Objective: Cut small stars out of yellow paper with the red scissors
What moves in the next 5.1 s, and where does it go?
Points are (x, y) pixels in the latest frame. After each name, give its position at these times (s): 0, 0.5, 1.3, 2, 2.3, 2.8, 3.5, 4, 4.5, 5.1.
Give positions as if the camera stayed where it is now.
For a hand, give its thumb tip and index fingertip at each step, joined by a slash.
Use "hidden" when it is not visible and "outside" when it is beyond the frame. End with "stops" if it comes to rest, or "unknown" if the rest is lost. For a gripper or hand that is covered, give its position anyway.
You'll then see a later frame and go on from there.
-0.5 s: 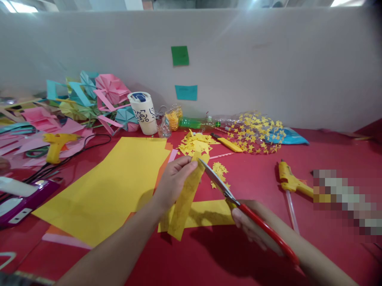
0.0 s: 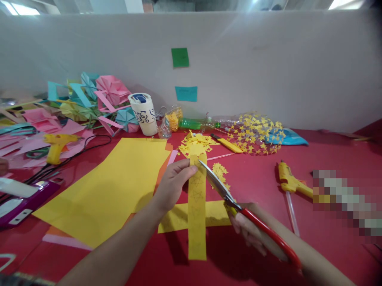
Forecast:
yellow paper strip with drawn stars: (197, 205) (190, 190) (213, 194) (213, 190) (213, 190) (209, 193) (183, 196) (196, 158) (169, 152) (157, 164)
left hand: (198, 167)/(195, 178) (197, 165)/(196, 174) (197, 165)/(196, 172) (200, 166)/(199, 173) (201, 166)/(198, 174) (198, 165)/(197, 171) (196, 162)/(192, 167) (206, 173)/(204, 185) (202, 167)/(196, 172) (192, 163)/(196, 177)
right hand: (230, 212)/(239, 232) (230, 214)/(242, 232) (232, 212)/(242, 231) (223, 213)/(235, 232) (219, 216)/(236, 232) (221, 213)/(239, 231) (226, 214)/(240, 230) (226, 197)/(232, 224) (231, 204)/(237, 230) (225, 218)/(238, 236)

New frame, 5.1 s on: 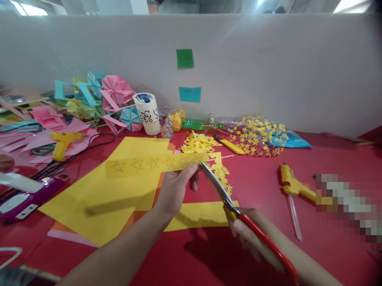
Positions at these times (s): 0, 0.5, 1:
right hand: (228, 219)/(240, 237) (229, 219)/(239, 237) (219, 224)/(238, 234)

